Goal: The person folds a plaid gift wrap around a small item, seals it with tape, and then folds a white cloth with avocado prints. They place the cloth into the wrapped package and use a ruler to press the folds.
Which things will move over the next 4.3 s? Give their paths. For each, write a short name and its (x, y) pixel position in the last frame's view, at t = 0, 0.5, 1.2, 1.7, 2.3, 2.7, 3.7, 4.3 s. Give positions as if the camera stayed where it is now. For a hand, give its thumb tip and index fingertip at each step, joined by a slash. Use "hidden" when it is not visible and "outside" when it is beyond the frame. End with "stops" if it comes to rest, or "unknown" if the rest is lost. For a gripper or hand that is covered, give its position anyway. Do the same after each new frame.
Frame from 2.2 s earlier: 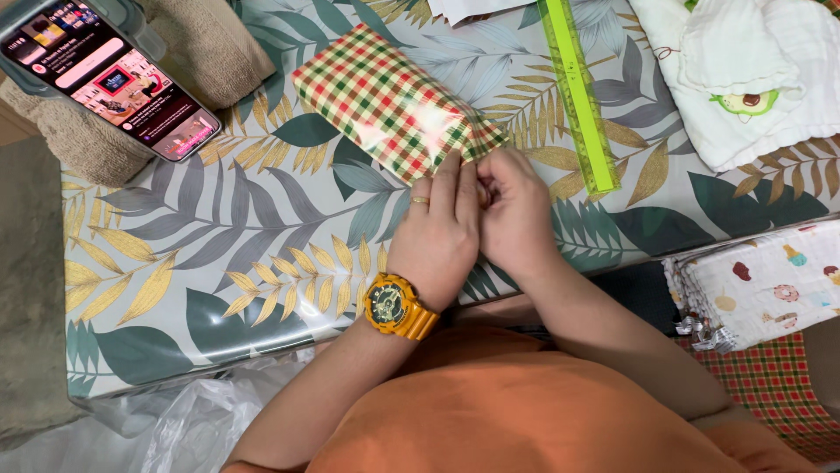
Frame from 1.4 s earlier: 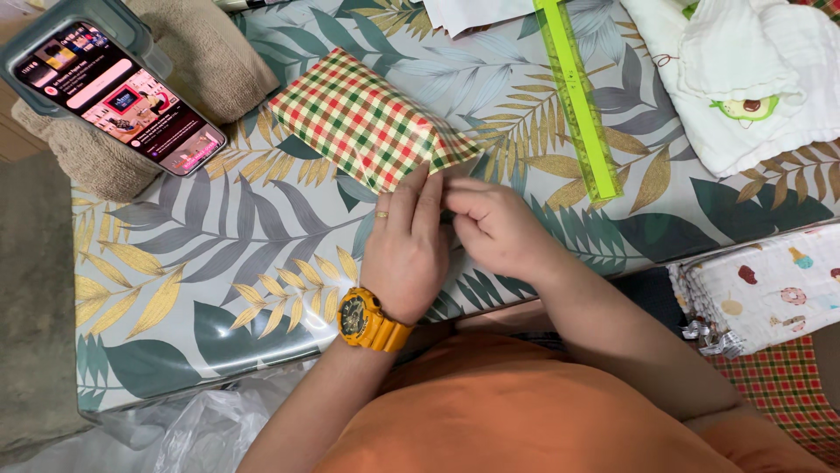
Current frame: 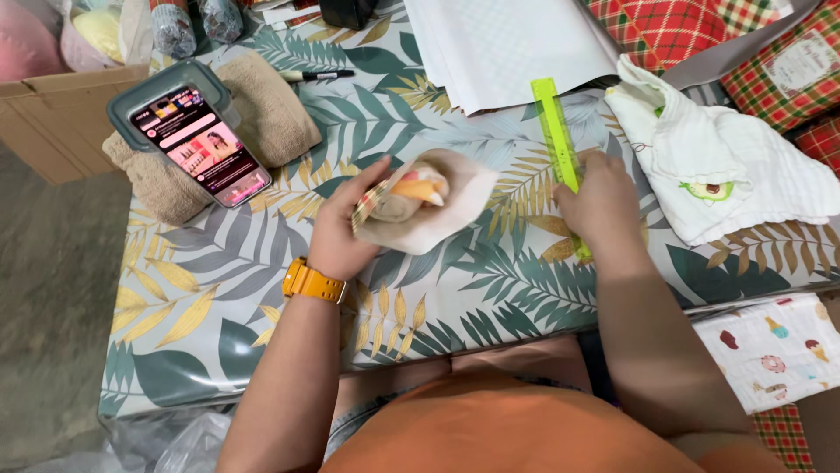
plaid gift wrap package: (417, 201) (429, 206) (426, 199) (424, 210) (404, 205) (417, 217) (416, 201) (416, 177)
neon green ruler: (560, 160) (661, 125) (619, 155) (596, 191) (562, 228) (573, 214) (538, 203) (522, 179)
left hand: (406, 221)/(386, 161) (417, 227)/(403, 170) (412, 220)/(400, 169) (414, 217)/(396, 162) (414, 221)/(399, 169) (403, 211)/(392, 163) (406, 209)/(398, 160) (411, 213)/(405, 171)
right hand: (556, 191)/(583, 167) (679, 136)/(675, 121) (563, 162)/(599, 133) (518, 209)/(505, 192) (465, 236)/(461, 211) (461, 226)/(455, 199) (462, 212)/(448, 194) (446, 204)/(445, 185)

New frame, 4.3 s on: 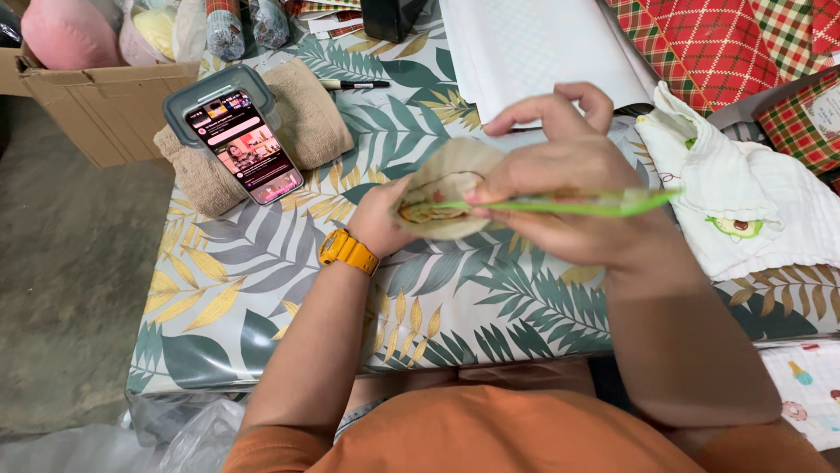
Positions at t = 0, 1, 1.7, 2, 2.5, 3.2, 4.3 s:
plaid gift wrap package: (444, 192) (449, 172) (456, 176) (451, 170) (456, 186) (499, 241) (501, 219)
neon green ruler: (551, 205) (427, 50) (473, 60) (470, 47) (520, 73) (616, 200) (623, 223)
left hand: (435, 226)/(433, 185) (447, 231)/(435, 165) (448, 238)/(440, 186) (444, 234)/(440, 186) (452, 243)/(454, 202) (470, 264)/(473, 211) (469, 269)/(469, 208)
right hand: (476, 222)/(477, 204) (422, 110)/(413, 94) (464, 74)/(458, 55) (457, 58)/(451, 33) (516, 98)/(515, 70) (577, 204)/(572, 186) (576, 229)/(581, 211)

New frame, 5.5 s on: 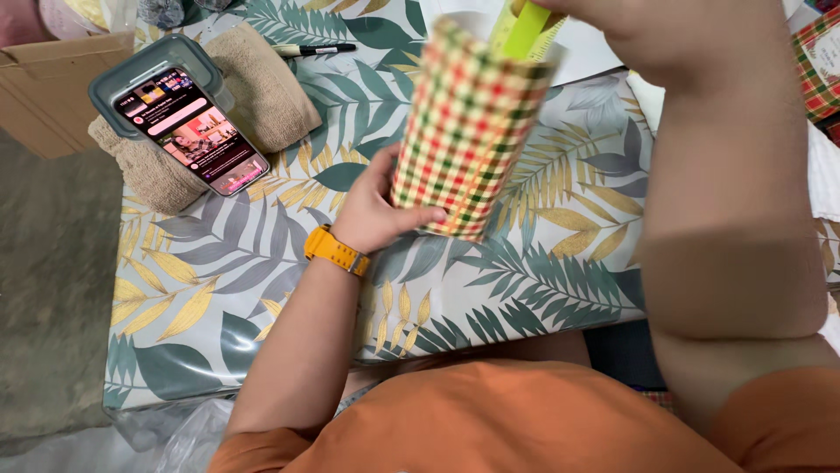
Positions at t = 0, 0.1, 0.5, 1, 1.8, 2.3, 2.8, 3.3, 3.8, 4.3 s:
plaid gift wrap package: (470, 131) (467, 124) (460, 152) (468, 133) (462, 118) (457, 118) (454, 114) (450, 117) (422, 161) (440, 175)
neon green ruler: (537, 28) (531, 20) (583, 111) (595, 115) (618, 103) (603, 102) (613, 91) (599, 96) (677, 140) (662, 149)
left hand: (439, 213)/(419, 147) (427, 193)/(400, 143) (397, 153)/(361, 142) (389, 147)/(394, 140) (379, 141)/(383, 130) (382, 142)/(379, 131) (370, 135)/(381, 125) (372, 137)/(378, 129) (362, 133)/(348, 143) (396, 126)/(369, 108)

